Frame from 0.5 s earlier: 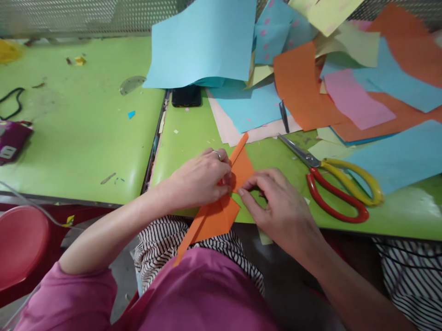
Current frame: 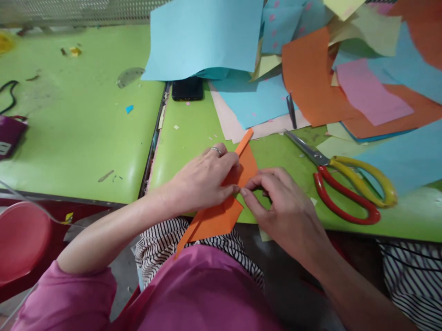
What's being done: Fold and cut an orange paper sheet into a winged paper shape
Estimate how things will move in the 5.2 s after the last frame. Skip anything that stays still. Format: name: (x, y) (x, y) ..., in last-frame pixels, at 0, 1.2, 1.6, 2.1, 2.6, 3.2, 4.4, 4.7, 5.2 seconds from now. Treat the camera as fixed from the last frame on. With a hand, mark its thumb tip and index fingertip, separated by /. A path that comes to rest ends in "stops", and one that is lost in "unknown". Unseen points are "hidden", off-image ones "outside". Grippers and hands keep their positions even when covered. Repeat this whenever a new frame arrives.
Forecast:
orange folded winged paper shape: (225, 195) (224, 198) (223, 192) (221, 193) (255, 216) (246, 164) (224, 194) stops
left hand: (236, 185)/(232, 176) (231, 183)/(235, 175) (224, 177)/(239, 166) (180, 203)/(214, 194) (241, 235)/(258, 214) (209, 159)/(212, 158) (210, 217)/(228, 208) (213, 224)/(222, 214) (216, 225)/(223, 217)
right hand: (245, 187)/(248, 192) (260, 205)/(241, 188) (262, 205)/(243, 188) (261, 213)/(248, 197) (270, 229)/(256, 225) (306, 161)/(295, 154) (247, 229)/(230, 226) (254, 223)/(247, 215) (252, 221)/(244, 212)

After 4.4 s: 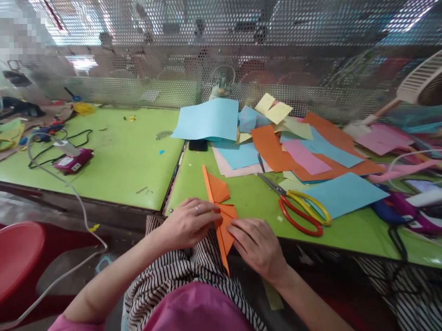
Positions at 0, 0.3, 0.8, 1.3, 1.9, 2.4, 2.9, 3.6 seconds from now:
orange folded winged paper shape: (220, 206) (220, 210) (221, 210) (221, 208) (217, 204) (211, 199) (211, 199) (214, 197)
left hand: (211, 221)/(223, 216) (213, 230)/(219, 223) (214, 231)/(220, 226) (214, 230)/(221, 225) (216, 225)/(217, 224) (206, 214)/(207, 216) (207, 209)/(205, 211) (203, 220)/(205, 221)
right hand: (235, 232)/(224, 227) (241, 230)/(235, 221) (239, 230)/(234, 222) (239, 227)/(234, 223) (212, 174)/(214, 173) (225, 217)/(225, 215) (223, 214)/(227, 216) (226, 222)/(223, 220)

